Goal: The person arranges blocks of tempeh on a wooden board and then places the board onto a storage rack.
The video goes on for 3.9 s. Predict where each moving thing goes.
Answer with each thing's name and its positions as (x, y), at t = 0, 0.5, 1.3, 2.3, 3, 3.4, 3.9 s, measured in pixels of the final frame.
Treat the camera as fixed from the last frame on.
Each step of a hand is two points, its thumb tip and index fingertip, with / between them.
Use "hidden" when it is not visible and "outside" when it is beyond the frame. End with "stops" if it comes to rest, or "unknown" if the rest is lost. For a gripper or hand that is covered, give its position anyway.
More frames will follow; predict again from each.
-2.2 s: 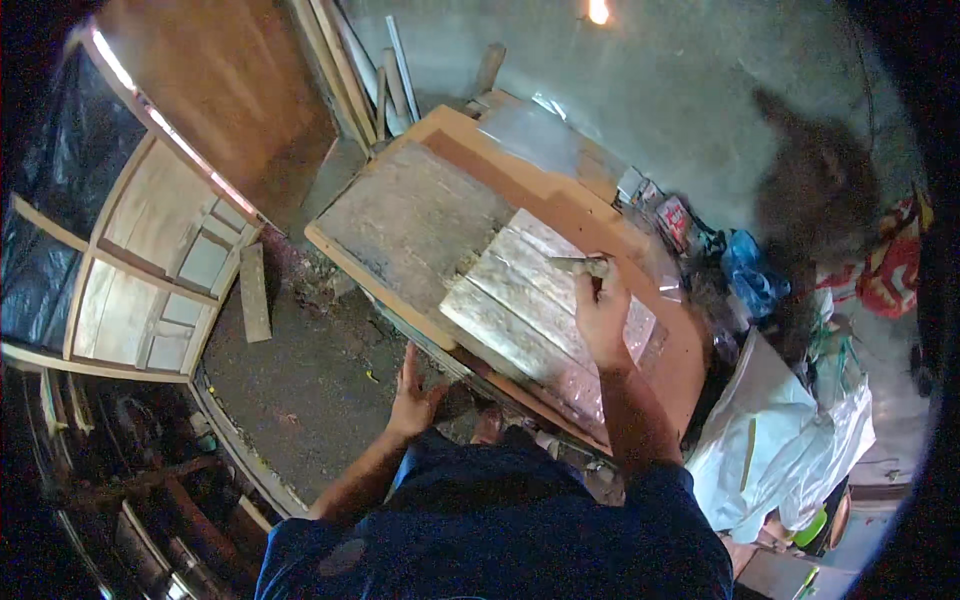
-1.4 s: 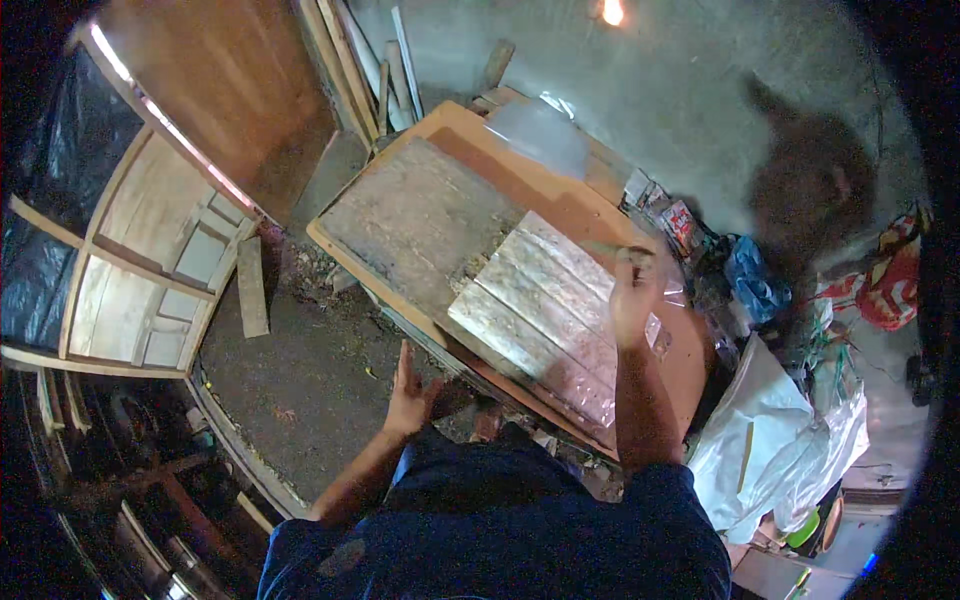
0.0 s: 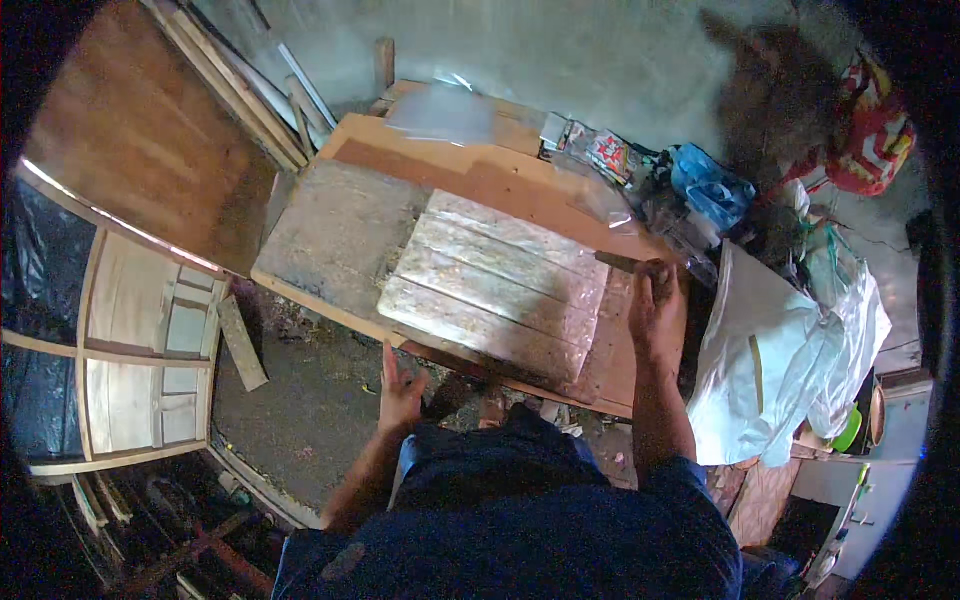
knife: (627, 264) (638, 279) (558, 222) (571, 230) (629, 298) stops
left hand: (425, 378)/(385, 341) (425, 372)/(385, 339) (408, 378)/(369, 347) (401, 385)/(362, 352) (424, 362)/(403, 316) (443, 346)/(437, 287) (433, 346)/(443, 289)
right hand: (642, 269)/(646, 260) (659, 288)/(662, 281) (570, 226)/(578, 210) (572, 234)/(575, 217) (632, 319)/(634, 298) (612, 345)/(623, 324) (522, 380)/(548, 334)

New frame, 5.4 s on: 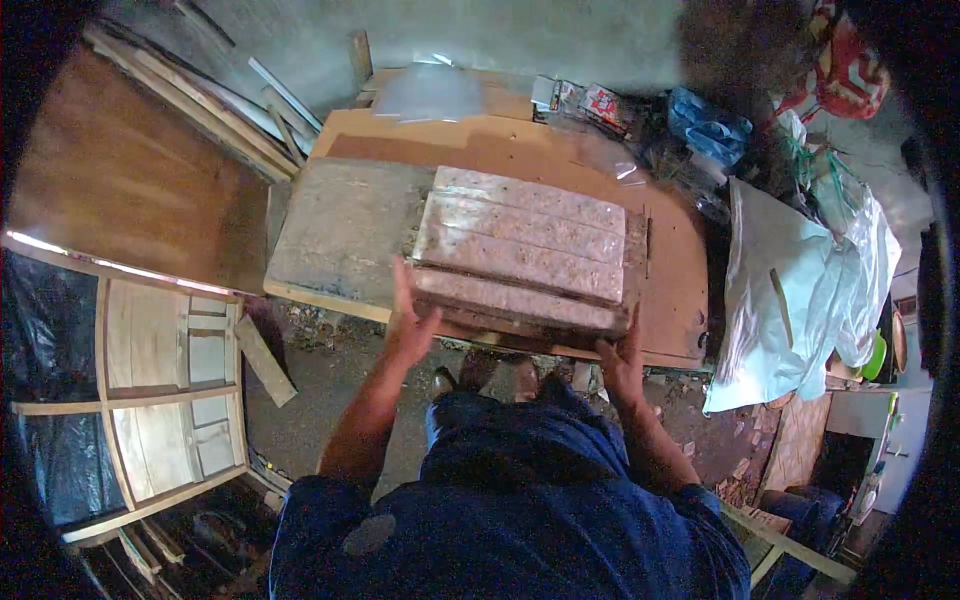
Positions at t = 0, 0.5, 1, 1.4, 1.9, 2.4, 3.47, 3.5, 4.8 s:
left hand: (440, 305)/(398, 257) (432, 295)/(407, 252) (462, 325)/(460, 272) (451, 315)/(445, 265) (421, 254)/(400, 223) (423, 263)/(404, 221) (444, 257)/(440, 230) (449, 250)/(444, 222) (510, 227)/(517, 181)
right hand: (600, 342)/(637, 301) (614, 327)/(628, 302) (577, 344)/(592, 300) (591, 323)/(611, 295) (593, 279)/(594, 279) (599, 294)/(611, 272) (612, 281)/(621, 258) (609, 271)/(620, 248) (547, 227)/(557, 187)

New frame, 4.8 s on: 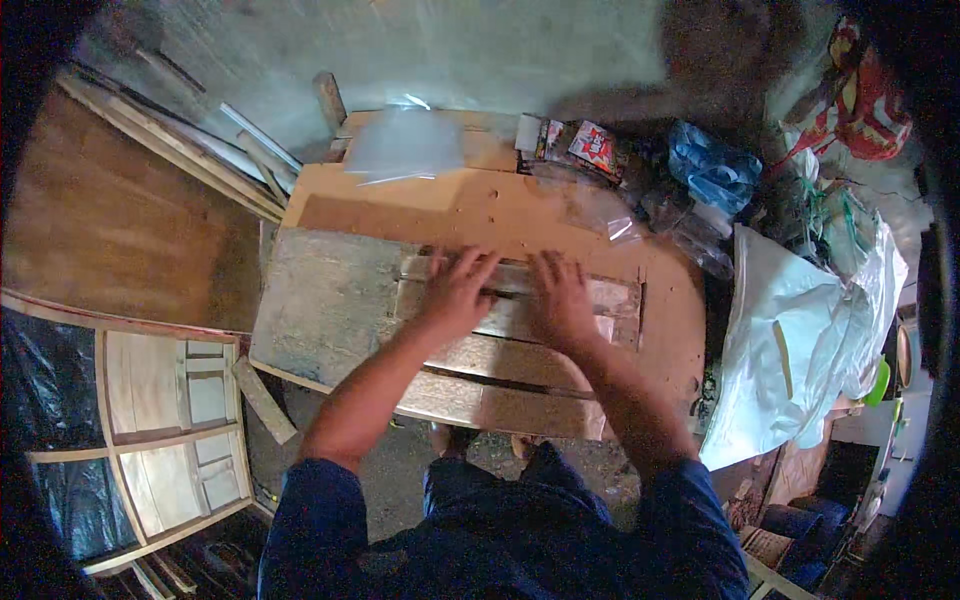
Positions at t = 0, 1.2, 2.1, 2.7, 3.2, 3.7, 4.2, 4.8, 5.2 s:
left hand: (488, 302)/(494, 253) (429, 279)/(416, 252) (402, 302)/(385, 272) (409, 314)/(400, 281) (408, 307)/(400, 293) (420, 271)/(408, 252) (435, 272)/(415, 239) (474, 283)/(460, 234) (424, 344)/(406, 303)
right hand: (529, 299)/(539, 255) (597, 301)/(610, 279) (579, 332)/(585, 317) (607, 335)/(611, 314) (606, 338)/(613, 321) (605, 302)/(615, 281) (594, 294)/(615, 268) (544, 290)/(569, 253) (598, 361)/(616, 335)

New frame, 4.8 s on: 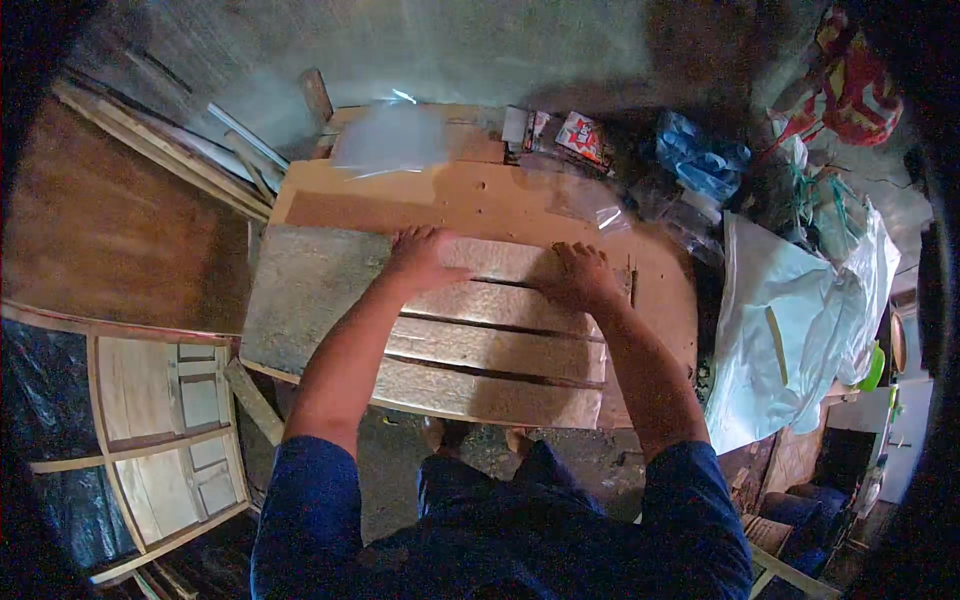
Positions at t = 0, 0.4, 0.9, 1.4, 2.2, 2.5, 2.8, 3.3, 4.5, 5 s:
knife: (631, 288) (631, 288) (631, 288) (631, 288) (635, 296) (659, 311) (655, 393) (618, 418) (446, 411) (427, 393)
left hand: (466, 275)/(451, 226) (416, 337)/(398, 296) (394, 379)/(363, 344) (368, 430)/(337, 408) (428, 443)/(396, 416) (442, 441)/(409, 411) (458, 441)/(426, 408) (455, 440)/(422, 410) (442, 450)/(404, 426) (437, 449)/(397, 422)
right hand: (537, 281)/(561, 245) (592, 352)/(610, 325) (586, 326)/(600, 299) (559, 301)/(567, 275) (631, 305)/(641, 308) (664, 321)/(657, 317) (685, 393)/(688, 391) (634, 417)/(645, 406) (481, 385)/(485, 365) (461, 374)/(469, 353)

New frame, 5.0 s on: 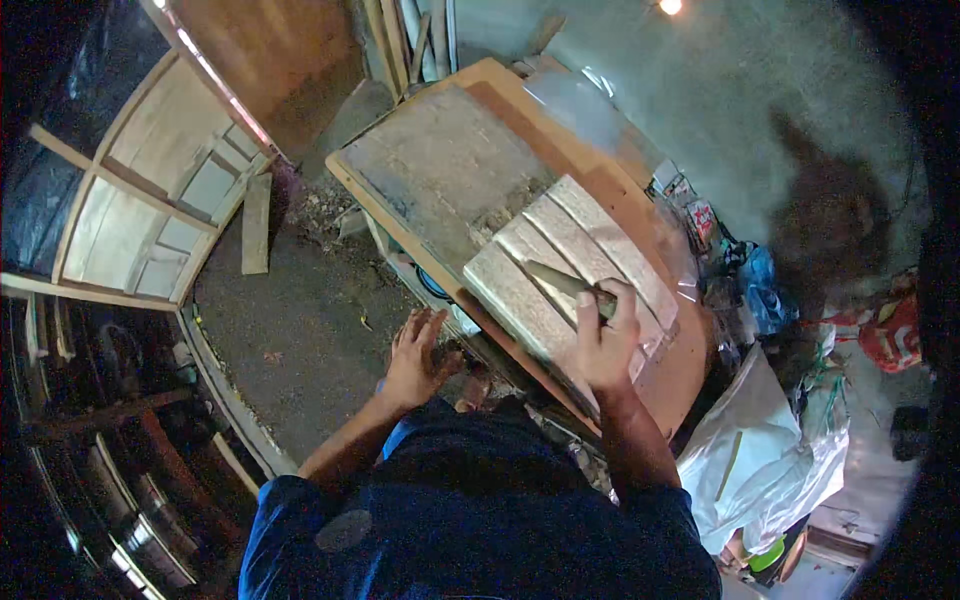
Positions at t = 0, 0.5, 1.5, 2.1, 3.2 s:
knife: (570, 285) (612, 378) (657, 419) (645, 350) (566, 249)
left hand: (455, 359)/(441, 311) (489, 363)/(496, 315) (506, 372)/(521, 325) (481, 368)/(485, 320) (450, 357)/(435, 305)
right hand: (577, 296)/(592, 285) (636, 393)/(644, 390) (671, 433)/(681, 437) (654, 365)/(662, 365) (580, 256)/(596, 244)

